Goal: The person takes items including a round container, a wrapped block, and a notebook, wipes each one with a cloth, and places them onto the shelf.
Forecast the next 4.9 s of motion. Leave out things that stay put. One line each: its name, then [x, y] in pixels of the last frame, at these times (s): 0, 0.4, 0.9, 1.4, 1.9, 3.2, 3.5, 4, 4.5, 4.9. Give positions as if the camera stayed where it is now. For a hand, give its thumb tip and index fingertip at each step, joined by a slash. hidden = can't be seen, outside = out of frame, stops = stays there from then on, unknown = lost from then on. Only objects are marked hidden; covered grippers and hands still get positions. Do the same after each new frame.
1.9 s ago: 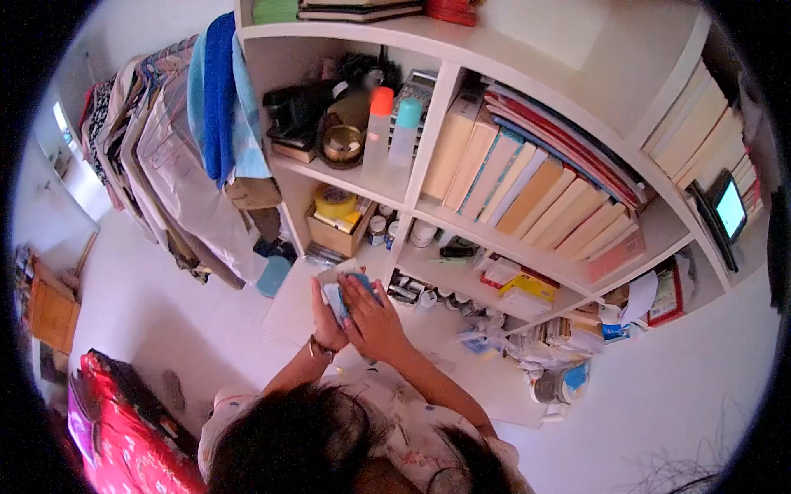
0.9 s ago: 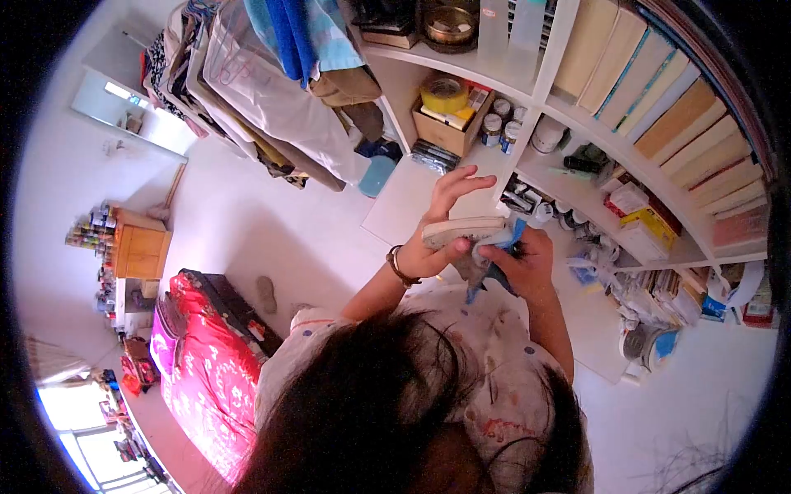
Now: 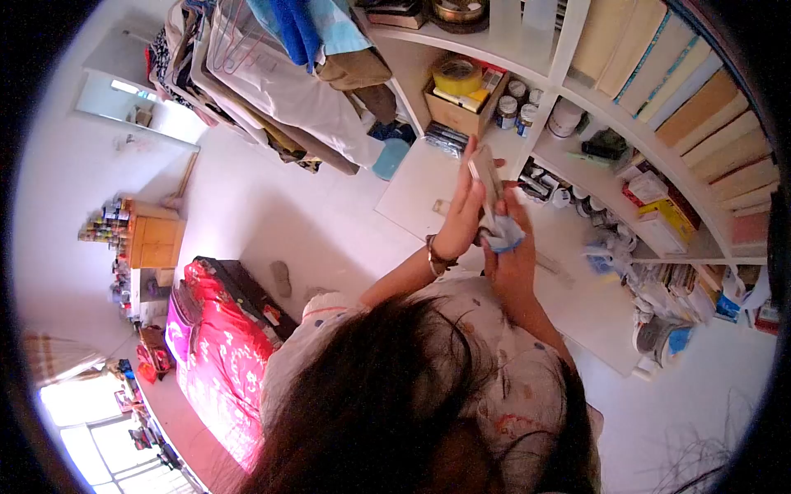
blue and grey cloth: [502, 233] [478, 217] [505, 224] [486, 238] hidden hidden hidden hidden hidden hidden
pale wrapped block: [487, 179] [494, 181] [478, 190] [456, 180] [443, 209] [437, 203] [431, 205] [423, 208] stops
left hand: [479, 180]/[475, 142] [473, 171]/[512, 162] [490, 174]/[522, 184] [462, 156]/[506, 151] [449, 197]/[449, 195] [461, 226]/[431, 200] [462, 224]/[431, 199] [448, 213]/[421, 194] [414, 204]/[396, 192] [367, 15]/outside
right hand: [481, 236]/[499, 194] [475, 209]/[483, 166] [533, 164]/[537, 132] [500, 262]/[503, 242] [671, 268]/[700, 257] unknown

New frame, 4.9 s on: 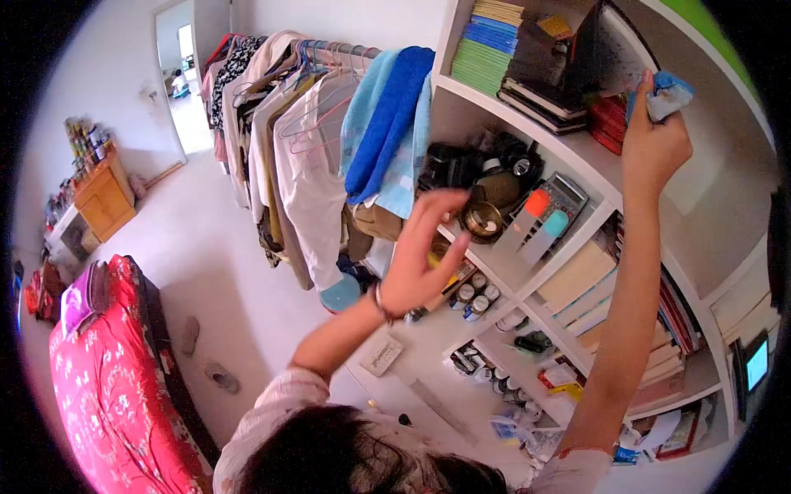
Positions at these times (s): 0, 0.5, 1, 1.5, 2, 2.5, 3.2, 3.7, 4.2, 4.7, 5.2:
blue and grey cloth: [664, 96] [640, 133] [524, 365] [395, 329] [396, 362] [408, 386] [397, 356] [439, 329] [466, 361] [482, 352] [428, 342]
black notebook with wide red stripe and clasp: [611, 56] [596, 80] [467, 250] [422, 308] [413, 337] [426, 330] [418, 318] [410, 331] [441, 352] [437, 366] [441, 374]
black pen: hidden hidden hidden hidden [453, 324] [471, 311] [464, 297] [446, 310] [428, 324] [409, 336] [425, 354]
left hand: [465, 238]/[464, 201] [554, 48]/[602, 59] [451, 285]/[438, 241] [398, 347]/[397, 319] [391, 366]/[388, 336] [389, 352]/[400, 331] [388, 344]/[395, 327] [391, 349]/[398, 325] [422, 366]/[433, 345] [420, 350]/[447, 361] [440, 389]/[445, 368]
right hand: [637, 71]/[647, 97] [624, 121]/[645, 93] [518, 315]/[532, 304] [407, 351]/[411, 312] [404, 384]/[406, 350] [405, 401]/[413, 368] [398, 376]/[399, 342] [437, 356]/[443, 328] [438, 371]/[438, 363] [478, 352]/[482, 343] [422, 349]/[451, 346]

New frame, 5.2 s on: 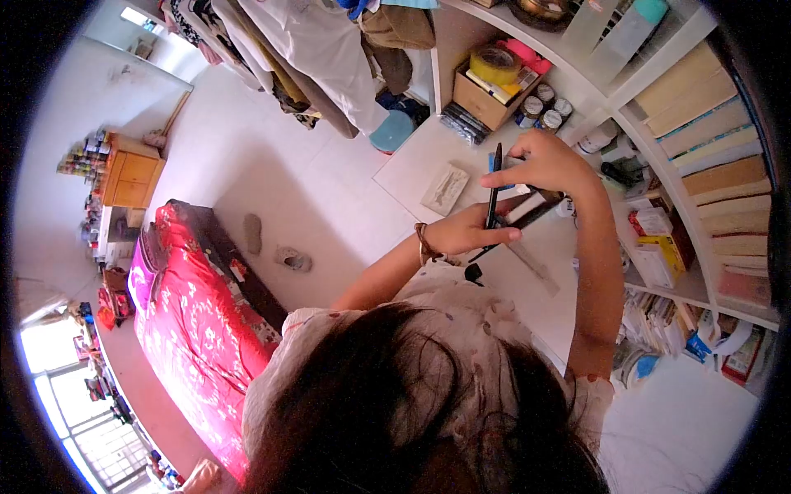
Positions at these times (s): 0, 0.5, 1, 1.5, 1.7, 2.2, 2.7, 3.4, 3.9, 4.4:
blue and grey cloth: [497, 167] [513, 159] [584, 126] [523, 156] [465, 208] [490, 217] [494, 216] [480, 187] [649, 6] hidden
black notebook with wide red stripe and clasp: [519, 212] [517, 229] [537, 197] [557, 193] [581, 151] [489, 199] [478, 191] [446, 169] [446, 176] [443, 187]
black pen: [494, 185] [512, 182] [481, 166] [462, 167] [407, 148] [432, 173] [443, 176] [432, 174] [427, 173] hidden
left hand: [520, 236]/[523, 203] [500, 202]/[537, 230] [508, 202]/[545, 196] [487, 196]/[512, 194] [431, 176]/[479, 163] [456, 192]/[459, 203] [456, 197]/[445, 196] [440, 189]/[424, 189] [441, 189]/[421, 192] [433, 196]/[415, 198]
right hand: [490, 178]/[528, 172] [508, 175]/[524, 154] [571, 140]/[576, 128] [516, 188]/[529, 143] [480, 236]/[479, 191] [490, 199]/[478, 193] [498, 199]/[486, 195] [470, 186]/[477, 191] [611, 9]/[642, 13] unknown

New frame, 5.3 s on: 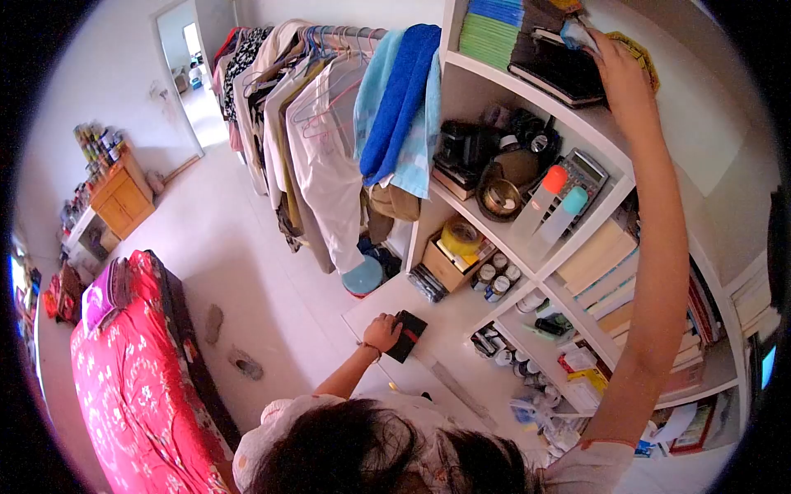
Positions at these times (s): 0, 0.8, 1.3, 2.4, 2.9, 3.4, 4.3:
blue and grey cloth: [578, 36] [516, 315] [518, 290] [459, 298] [428, 330] [404, 344] [393, 394]
plain black zippered notebook: [562, 52] [483, 199] [464, 323] [442, 331] [419, 312] [419, 310] [372, 299]
left hand: [400, 325]/[394, 320] [395, 285]/[424, 282] [433, 304]/[460, 303] [431, 311]/[432, 295] [390, 293]/[446, 280] [391, 301]/[444, 291] [339, 281]/[383, 264]
right hand: [603, 53]/[596, 28] [520, 323]/[517, 290] [509, 302]/[531, 274] [472, 309]/[484, 284] [419, 350]/[434, 309] [409, 360]/[422, 323] [409, 396]/[397, 384]

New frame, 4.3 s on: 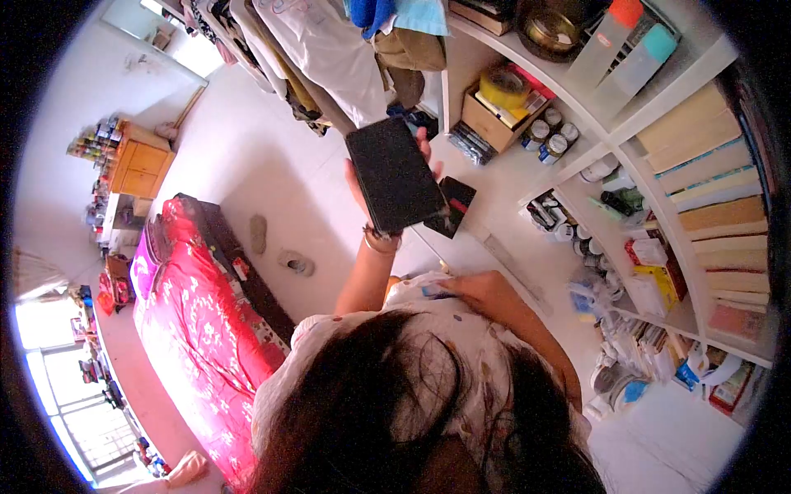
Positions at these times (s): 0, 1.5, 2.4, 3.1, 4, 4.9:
blue and grey cloth: [435, 290] [534, 274] [490, 186] [495, 196] [558, 223] [484, 183]
plain black zippered notebook: [394, 174] [439, 201] stops
black notebook with narrow dark red band: hidden hidden [510, 187] [518, 218] [488, 194] [492, 166]
right hand: [454, 293]/[439, 278] [539, 261]/[537, 260] [465, 220]/[481, 176] [481, 220]/[494, 176] [529, 205]/[536, 214] [484, 222]/[480, 179]

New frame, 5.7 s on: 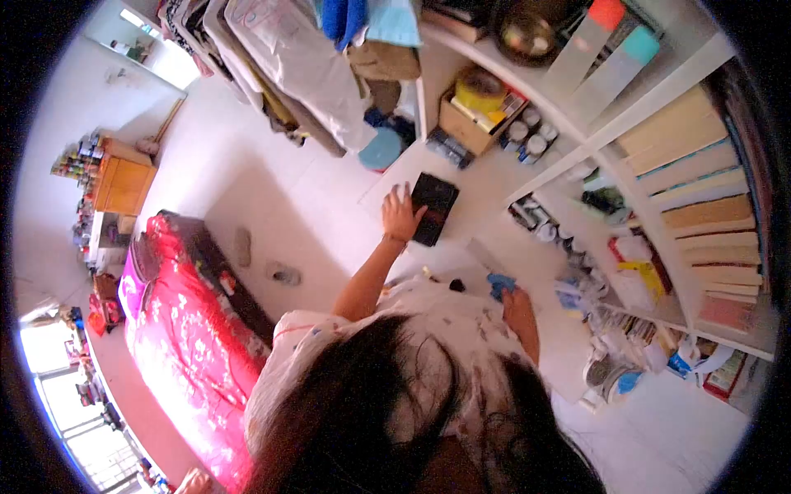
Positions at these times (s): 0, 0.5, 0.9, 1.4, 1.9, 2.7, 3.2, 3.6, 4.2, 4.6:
blue and grey cloth: [501, 285] [503, 275] [502, 276] [509, 284] [540, 258] [511, 215] [484, 218] [466, 240] [463, 239] [494, 235]
round jar with red-rimmed lid: hidden hidden hidden [637, 33] [587, 203] [492, 216] [476, 222] [462, 230] [458, 231] [479, 244]
left hand: [426, 206]/[411, 185] [474, 184]/[476, 169] unknown
right hand: [503, 291]/[505, 295] [506, 280]/[508, 283] [505, 285]/[509, 297] [520, 294]/[520, 302] [568, 240]/[559, 230] [503, 223]/[516, 180] [486, 209]/[480, 203] [469, 224]/[468, 214] [466, 238]/[463, 227] [500, 216]/[482, 237]

